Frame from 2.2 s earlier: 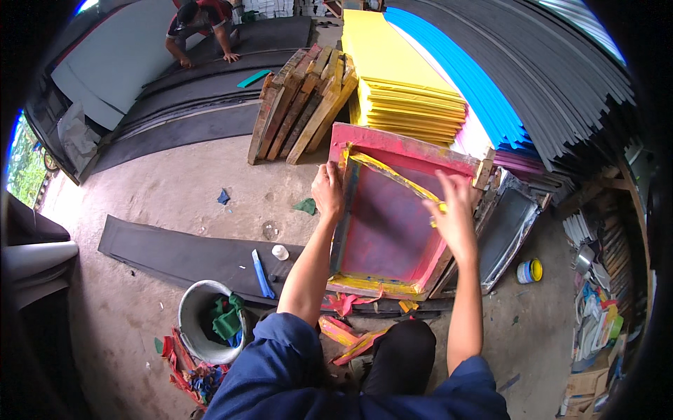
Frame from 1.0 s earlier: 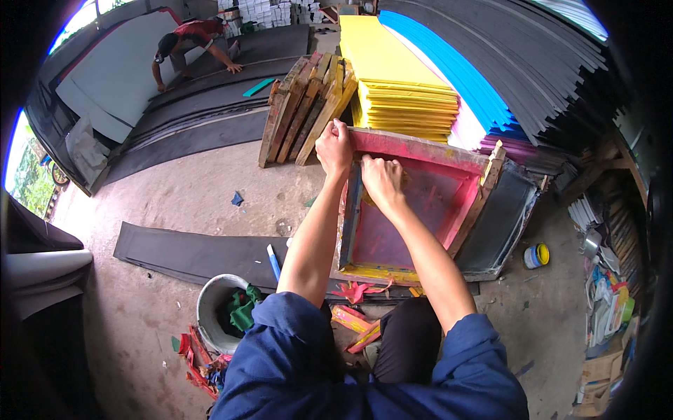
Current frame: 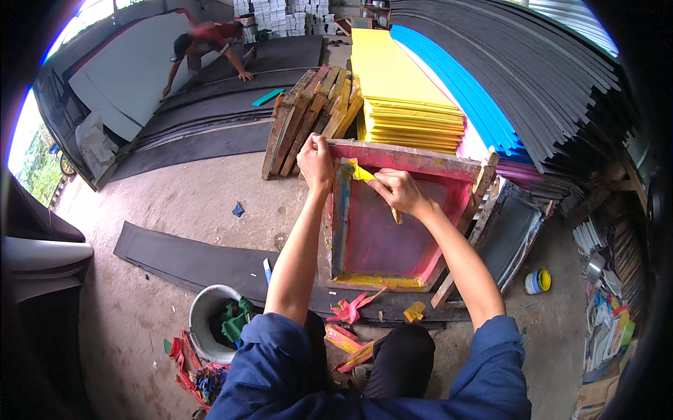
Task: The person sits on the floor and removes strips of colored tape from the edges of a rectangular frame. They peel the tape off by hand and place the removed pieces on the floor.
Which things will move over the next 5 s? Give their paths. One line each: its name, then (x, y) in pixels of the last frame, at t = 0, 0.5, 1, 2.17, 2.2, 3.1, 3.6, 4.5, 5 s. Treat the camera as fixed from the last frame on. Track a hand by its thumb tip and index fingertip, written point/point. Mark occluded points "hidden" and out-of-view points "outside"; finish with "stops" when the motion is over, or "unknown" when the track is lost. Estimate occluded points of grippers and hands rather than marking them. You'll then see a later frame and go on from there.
wooden screen-printing frame with pink mesh: (400, 218) (392, 221) (392, 228) (395, 225) (386, 226) (391, 212) (388, 213) (389, 212) (392, 209)
long yellow and red tape strip: (376, 185) (371, 206) (351, 218) (395, 223) (395, 223) (401, 213) (426, 235) (410, 238) (424, 238)
left hand: (318, 135)/(323, 143) (323, 140)/(331, 139) (341, 138)/(337, 137) (348, 132)/(339, 143) (345, 133)/(336, 144) (396, 136)/(381, 148) (395, 134)/(379, 148) (418, 164)/(418, 142) (421, 157)/(422, 146)
right hand: (371, 186)/(378, 185) (392, 203)/(401, 183) (358, 180)/(365, 182) (444, 231)/(451, 225) (434, 223)/(443, 217) (418, 200)/(418, 198) (437, 230)/(440, 229) (445, 186)/(444, 188) (453, 204)/(452, 209)

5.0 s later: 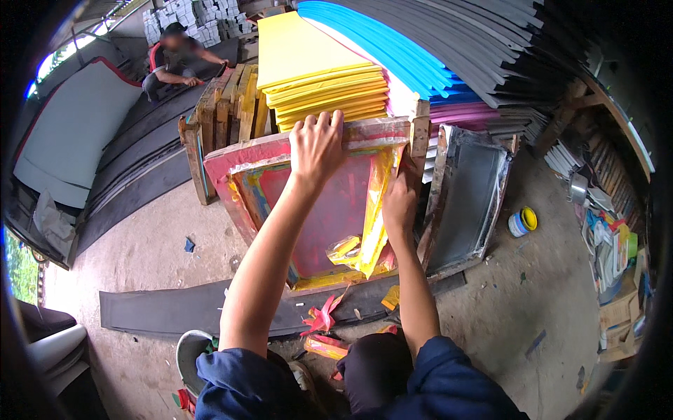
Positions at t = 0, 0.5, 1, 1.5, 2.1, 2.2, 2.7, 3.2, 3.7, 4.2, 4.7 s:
long yellow and red tape strip: (370, 226) (375, 229) (370, 231) (355, 230) (369, 235) (373, 235) (374, 232) (372, 228) (351, 229) (345, 239) (343, 257)
left hand: (338, 133)/(334, 120) (363, 143)/(345, 121) (378, 146)/(348, 118) (346, 133)/(344, 116) (344, 134)/(343, 116) (346, 133)/(345, 115) (353, 131)/(352, 116) (363, 140)/(364, 116) (385, 152)/(382, 135) (391, 153)/(386, 138) (382, 153)/(385, 145)
right hand: (396, 174)/(397, 180) (399, 176)/(403, 182) (391, 155)/(390, 164) (375, 152)/(374, 162) (378, 163)/(385, 173) (381, 165)/(388, 174) (392, 175)/(392, 180) (424, 160)/(434, 150) (404, 129)/(419, 118) (405, 135)/(428, 120) (399, 140)/(393, 162)

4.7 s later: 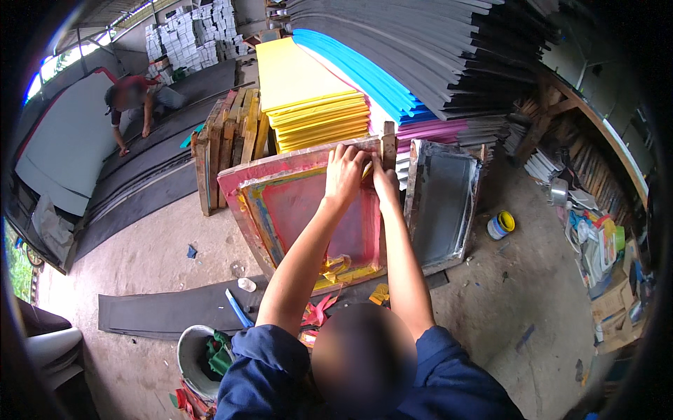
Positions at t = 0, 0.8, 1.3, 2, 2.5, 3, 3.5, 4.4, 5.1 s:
wooden screen-printing frame with pink mesh: (316, 216) (317, 210) (319, 211) (314, 212) (317, 205) (315, 203) (316, 200) (318, 200) (316, 205)
long yellow and red tape strip: (334, 252) (336, 214) (338, 218) (344, 231) (365, 242) (367, 238) stops
left hand: (364, 164)/(366, 157) (349, 156)/(359, 137) (349, 153)/(361, 138) (385, 151)/(356, 138) (376, 134)/(351, 140) (370, 132)/(349, 139) (366, 130)/(347, 138) (356, 153)/(356, 144) (359, 152)/(359, 146)
right hand: (377, 153)/(375, 173) (377, 172)/(376, 168) (382, 175)/(378, 175) (371, 166)/(365, 179) (369, 173)/(375, 179) (373, 172)/(375, 175) (376, 173)/(374, 176) (367, 170)/(369, 168) (363, 169)/(366, 169)

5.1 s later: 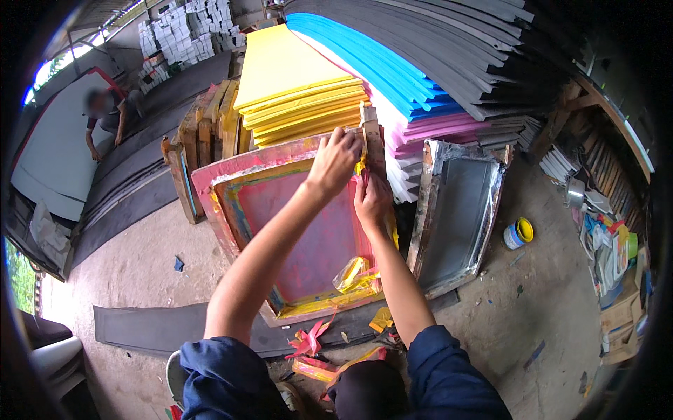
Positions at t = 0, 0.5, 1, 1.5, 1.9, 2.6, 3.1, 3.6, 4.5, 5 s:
wooden screen-printing frame with pink mesh: (301, 225) (300, 223) (301, 222) (304, 228) (303, 235) (300, 244) (293, 250) (297, 251) (302, 251) (302, 251)
thin pale tape strip: hidden hidden hidden hidden (299, 172) (315, 187) (263, 247) (273, 292) (324, 335) (321, 349)
left hand: (355, 155)/(355, 148) (364, 156)/(356, 156) (361, 172)/(354, 171) (337, 184)/(330, 185) (308, 193)/(307, 186) (251, 223)/(246, 218) (240, 212)/(241, 212) (235, 206)/(227, 205) (257, 309)/(243, 291) (238, 267)/(220, 254)
right hand: (361, 177)/(365, 177) (361, 176)/(365, 173) (364, 174)/(369, 174) (366, 172)/(371, 172) (360, 171)/(373, 156) (337, 152)/(336, 165) (295, 208)/(300, 210) (347, 280)/(354, 278) (331, 329)/(339, 328) (347, 321)/(368, 325)

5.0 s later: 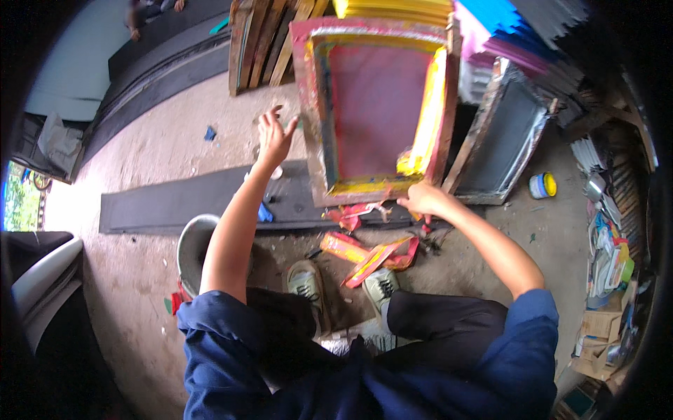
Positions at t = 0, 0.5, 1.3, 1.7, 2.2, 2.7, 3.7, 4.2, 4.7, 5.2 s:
wooden screen-printing frame with pink mesh: (379, 110) (387, 109) (386, 88) (391, 90) (392, 92) (393, 98) (391, 90) (388, 85) stops
long yellow and red tape strip: (425, 131) (435, 134) (431, 135) (429, 146) (431, 149) (457, 183) (429, 166) (431, 156) (421, 159) (420, 178)
left hand: (301, 120)/(283, 107) (353, 43)/(351, 17) (415, 42)/(399, 14) (441, 45)/(412, 24) (442, 44)/(415, 25) (445, 42)/(421, 22) (462, 38)/(422, 27) (456, 38)/(421, 22) (452, 45)/(440, 24) (449, 42)/(436, 21)
right hand: (400, 196)/(418, 206) (438, 55)/(472, 61) (455, 54)/(463, 66) (476, 73)/(471, 80) (477, 79)/(474, 82) (465, 78)/(484, 83) (451, 114)/(447, 117) (465, 134)/(479, 137) (449, 104)/(461, 101) (426, 180)/(434, 175)

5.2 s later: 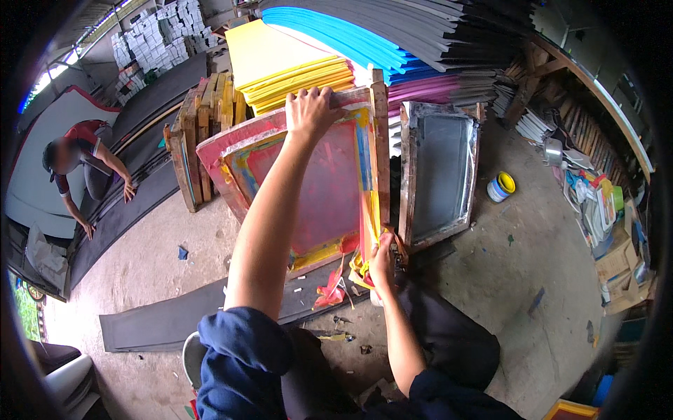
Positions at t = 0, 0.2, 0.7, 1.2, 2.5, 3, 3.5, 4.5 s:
wooden screen-printing frame with pink mesh: (305, 178) (303, 179) (312, 191) (310, 180) (302, 184) (304, 180) (298, 184) (305, 175)
long yellow and red tape strip: (368, 247) (364, 251) (375, 244) (381, 238) (376, 258) (382, 263) (361, 270) (355, 267)
left hand: (345, 114)/(327, 97) (309, 120)/(295, 95) (271, 236)/(250, 207) (291, 255)/(258, 234) (337, 255)/(348, 239) (340, 254)/(348, 239) (293, 246)/(297, 235) (286, 127)/(284, 103)
right hand: (374, 246)/(380, 239) (375, 241)/(382, 232) (385, 226)/(394, 219) (402, 139)/(403, 139) (367, 211)/(365, 193) (369, 245)/(367, 228) (354, 229)/(362, 215) (367, 206)/(377, 211)

